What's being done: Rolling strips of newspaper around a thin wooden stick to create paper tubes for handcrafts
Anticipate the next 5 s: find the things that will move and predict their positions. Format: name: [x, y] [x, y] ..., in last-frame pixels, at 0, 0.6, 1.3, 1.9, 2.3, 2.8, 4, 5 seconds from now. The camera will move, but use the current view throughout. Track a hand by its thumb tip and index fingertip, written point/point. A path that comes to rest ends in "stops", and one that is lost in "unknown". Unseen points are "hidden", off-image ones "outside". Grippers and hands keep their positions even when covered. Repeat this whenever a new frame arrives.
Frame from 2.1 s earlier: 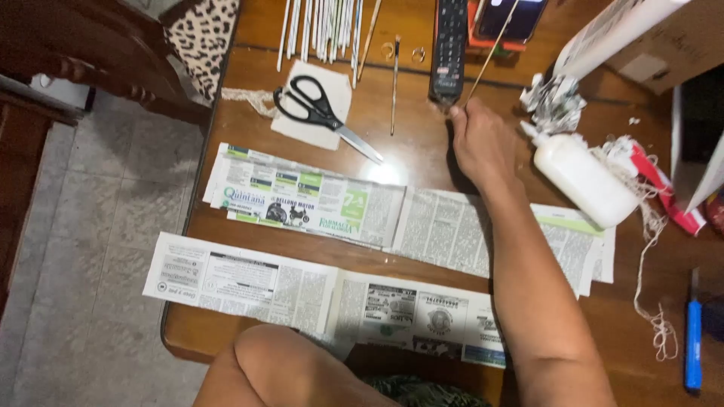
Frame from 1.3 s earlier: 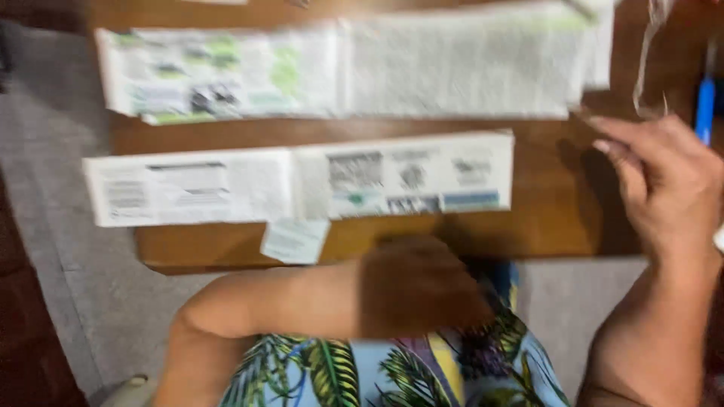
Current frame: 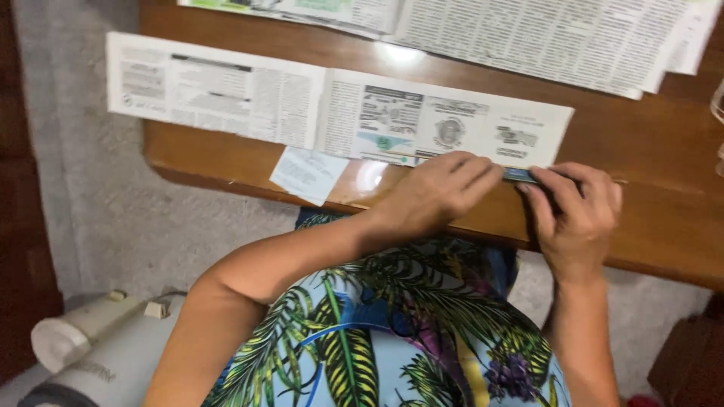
thin wooden stick: [515, 176] [517, 178] [509, 182] [508, 187] [498, 191] [500, 187] [503, 187] [588, 195]
left hand: [473, 184]/[500, 168] [479, 179]/[493, 164] [454, 179]/[459, 167] [453, 186]/[448, 173] [453, 190]/[449, 181] [418, 174]/[453, 173] [458, 192]/[473, 179] [472, 173]/[478, 178]
right hand: [526, 180]/[536, 172] [537, 176]/[542, 178] [536, 180]/[543, 188] [541, 185]/[546, 190] [537, 191]/[545, 194] [541, 190]/[541, 194] [522, 184]/[534, 191] [483, 180]/[494, 183]

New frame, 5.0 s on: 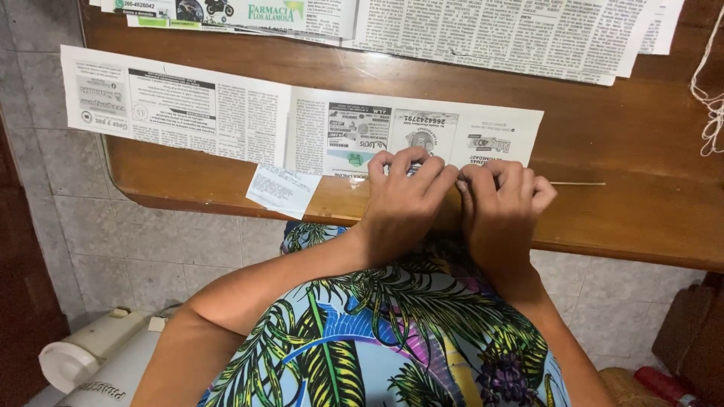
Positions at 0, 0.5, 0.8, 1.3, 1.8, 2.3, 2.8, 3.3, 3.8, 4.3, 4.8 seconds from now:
thin wooden stick: [562, 183] [597, 181] [483, 180] [485, 180] [574, 174] [545, 170] [537, 174] [542, 177] [536, 175] [527, 173] [526, 172]
left hand: [443, 171]/[451, 174] [445, 175]/[444, 173] [441, 186]/[445, 191] [450, 191]/[445, 181] [436, 194]/[448, 170] [436, 191]/[454, 165] [453, 199]/[467, 158] [458, 206]/[467, 162] [451, 203]/[467, 163] [454, 199]/[466, 162] [451, 186]/[444, 138]
right hand: [458, 176]/[470, 178] [496, 176]/[508, 177] [508, 176]/[515, 179] [503, 176]/[521, 183] [487, 184]/[502, 185] [448, 200]/[467, 170] [453, 201]/[470, 168] [613, 179]/[613, 179] [580, 170]/[582, 172] [544, 176]/[544, 166] [447, 199]/[453, 176]

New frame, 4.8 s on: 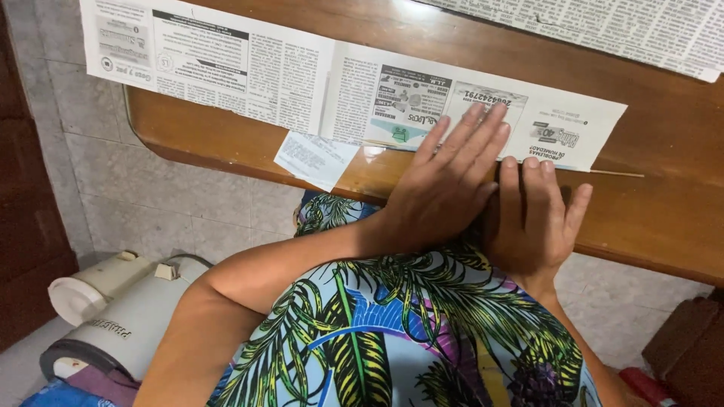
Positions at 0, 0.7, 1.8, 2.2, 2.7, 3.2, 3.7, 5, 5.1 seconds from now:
thin wooden stick: [600, 172] [611, 162] [612, 163] [617, 159] [621, 152] [624, 144] [628, 135] [627, 117] [629, 117]
newspaper strip with black-and-white ads: [336, 90] [339, 90] [337, 91] [338, 88] [336, 85] [336, 81] [337, 81] [338, 73] [338, 73]
left hand: [505, 178]/[508, 123] [483, 168]/[490, 116] [479, 144]/[478, 91] [465, 134]/[477, 87] [462, 127]/[465, 79] [462, 127]/[458, 66] [456, 119]/[432, 47] [433, 93]/[389, 22] [432, 94]/[387, 22]
right hand: [497, 191]/[506, 166] [500, 182]/[511, 151] [492, 178]/[495, 151] [485, 181]/[491, 151] [476, 181]/[494, 143] [474, 178]/[487, 138] [470, 171]/[488, 128] [472, 149]/[478, 114] [477, 145]/[478, 116]

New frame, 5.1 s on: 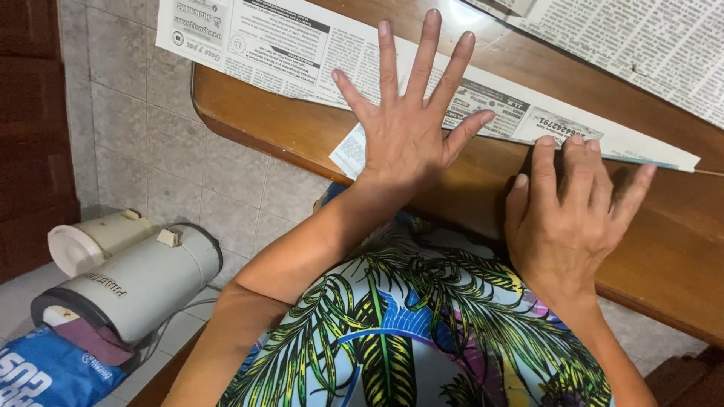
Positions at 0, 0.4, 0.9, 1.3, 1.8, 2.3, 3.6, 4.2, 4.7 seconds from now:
thin wooden stick: [704, 172] [704, 166] [705, 162] [709, 158] hidden hidden hidden hidden hidden
newspaper strip with black-and-white ads: [407, 77] [411, 85] [408, 86] [410, 84] [413, 82] [414, 67] outside outside outside
left hand: [497, 113]/[470, 36] [483, 109]/[451, 33] [481, 109]/[448, 35] [475, 101]/[436, 26] [475, 109]/[449, 31] [466, 112]/[449, 95] [291, 6]/outside [245, 41]/[216, 3] [279, 47]/[264, 32]
right hand: [534, 171]/[541, 142] [519, 166]/[548, 133] [528, 167]/[536, 131] [513, 166]/[534, 131] [511, 160]/[525, 117] [531, 130]/[532, 125] [476, 96]/[461, 70] outside outside/[678, 202]

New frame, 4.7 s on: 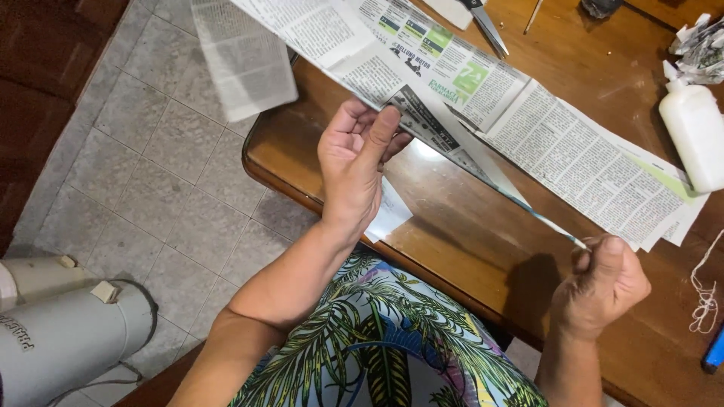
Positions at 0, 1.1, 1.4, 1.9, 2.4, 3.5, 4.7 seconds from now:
newspaper strip with black-and-white ads: [368, 74] [419, 192] [421, 185] [418, 168] [423, 168] [426, 177] [427, 189]
left hand: [392, 118]/[383, 111] [426, 196]/[421, 206] [415, 194]/[424, 202] [406, 180]/[393, 184] [410, 180]/[391, 147] stops
right hand: [616, 244]/[580, 258] [641, 299]/[639, 297] [646, 319]/[646, 322] [651, 334]/[646, 321] [654, 331]/[651, 321] [638, 314]/[656, 309] [646, 315]/[647, 311]

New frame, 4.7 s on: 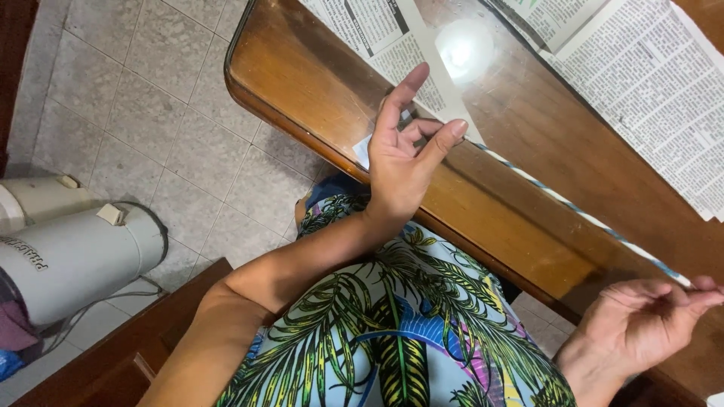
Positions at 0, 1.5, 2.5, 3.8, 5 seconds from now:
newspaper strip with black-and-white ads: [464, 133] [459, 133] [462, 117] [462, 128] [474, 142]
left hand: [456, 130]/[422, 71] [417, 105]/[418, 74] [414, 72]/[381, 77] [393, 79]/[393, 86] [407, 95]/[386, 84]
right hand: [710, 299]/[712, 294] [713, 302]/[723, 294] [718, 303]/outside [708, 313]/[709, 312] [701, 306]/[704, 312]

